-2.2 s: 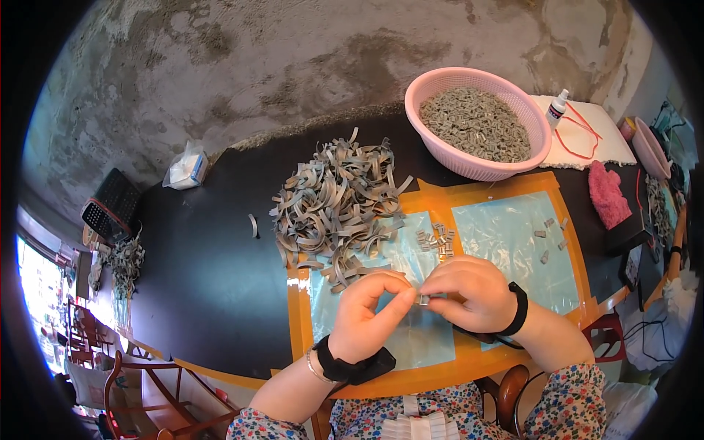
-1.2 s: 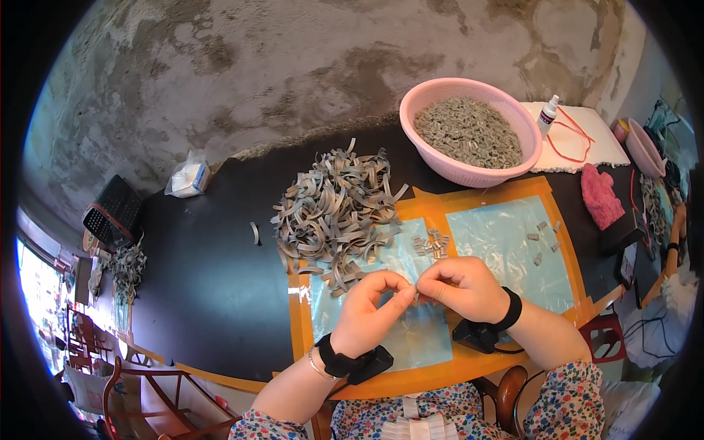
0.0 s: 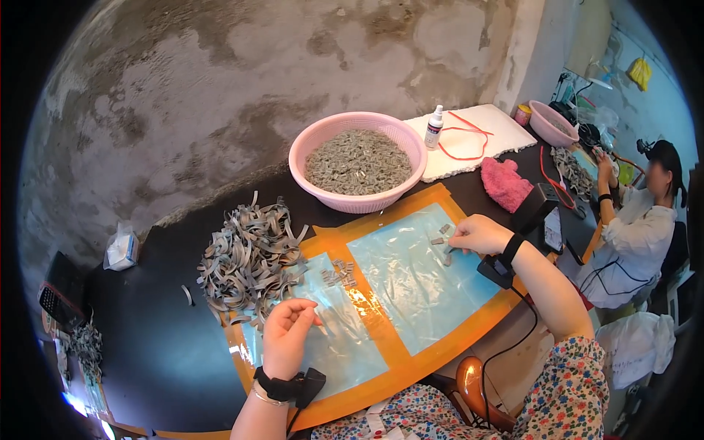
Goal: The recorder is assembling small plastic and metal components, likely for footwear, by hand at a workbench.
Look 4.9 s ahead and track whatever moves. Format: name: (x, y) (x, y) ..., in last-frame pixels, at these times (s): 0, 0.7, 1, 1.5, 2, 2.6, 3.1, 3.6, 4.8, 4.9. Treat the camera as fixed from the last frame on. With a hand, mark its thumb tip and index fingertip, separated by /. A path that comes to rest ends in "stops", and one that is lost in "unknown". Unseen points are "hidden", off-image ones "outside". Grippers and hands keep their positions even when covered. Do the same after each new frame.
small metal buckle: hidden hidden hidden (333, 301) hidden hidden (326, 309) hidden (337, 313) (339, 314)
short gray strap strip: hidden hidden hidden hidden hidden (298, 264) (327, 300) (332, 315) (340, 317) (342, 318)
left hand: (309, 312)/(312, 307) (325, 320)/(328, 316) (345, 331)/(344, 329) (325, 310)/(335, 306) (325, 311)/(335, 308) (333, 317)/(337, 305) (328, 318)/(324, 304) (331, 325)/(326, 308) (331, 324)/(331, 309) (333, 326)/(332, 312)
right hand: (449, 244)/(459, 249) (369, 293)/(371, 285) (354, 284)/(355, 281) (344, 299)/(345, 291) (324, 284)/(321, 277) (306, 268)/(309, 263) (340, 302)/(344, 295) (347, 318)/(346, 310) (347, 309)/(343, 308) (347, 310)/(344, 309)

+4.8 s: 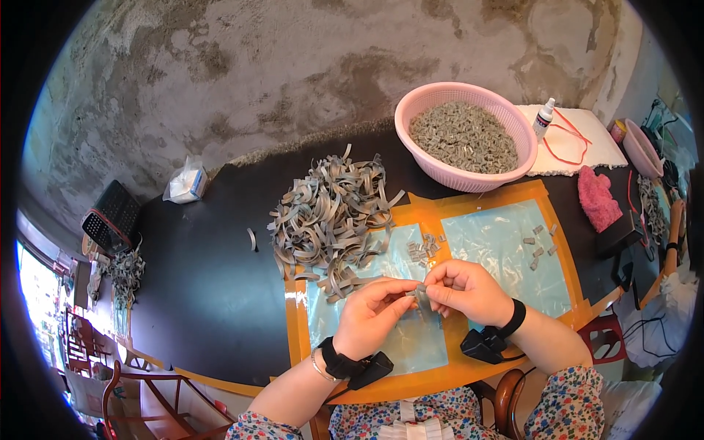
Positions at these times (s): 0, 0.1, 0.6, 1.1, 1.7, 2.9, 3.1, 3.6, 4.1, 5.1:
small metal buckle: (419, 293) (421, 294) (418, 311) (421, 319) (421, 323) (425, 322) (421, 318) (422, 317) (422, 317) (426, 328)
short gray strap strip: (421, 297) (423, 299) (419, 312) (422, 320) (421, 324) (419, 323) (415, 320) (415, 319) (422, 317) (423, 328)
left hand: (409, 302)/(413, 286) (410, 305)/(412, 290) (416, 326)/(412, 306) (419, 334)/(416, 314) (420, 335)/(417, 319) (418, 332)/(417, 316) (415, 330)/(413, 314) (415, 328)/(415, 313) (418, 330)/(416, 313) (423, 339)/(419, 323)
right hand: (432, 290)/(427, 289) (432, 292)/(427, 290) (431, 311)/(422, 313) (434, 316)/(420, 321) (433, 322)/(427, 325) (434, 317)/(428, 322) (432, 309)/(428, 315) (433, 311)/(430, 310) (444, 317)/(429, 306) (438, 328)/(431, 323)

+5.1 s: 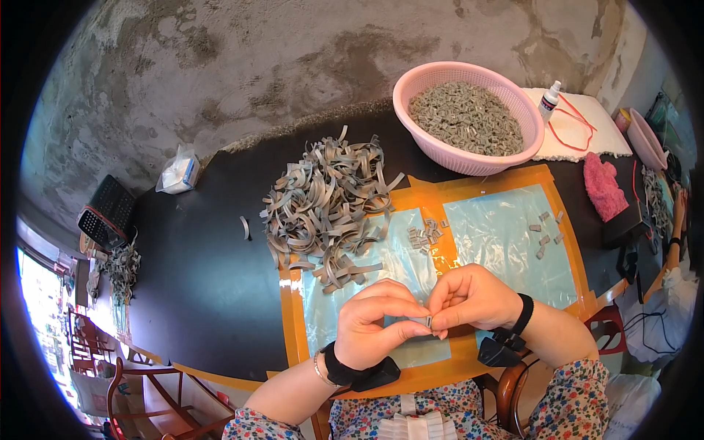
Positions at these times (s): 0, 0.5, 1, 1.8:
left hand: (424, 334)/(420, 316) (422, 328)/(419, 311) (422, 331)/(421, 316) (413, 316)/(413, 307)
right hand: (440, 322)/(433, 316) (437, 319)/(434, 311) (437, 321)/(438, 310) (428, 312)/(428, 311)

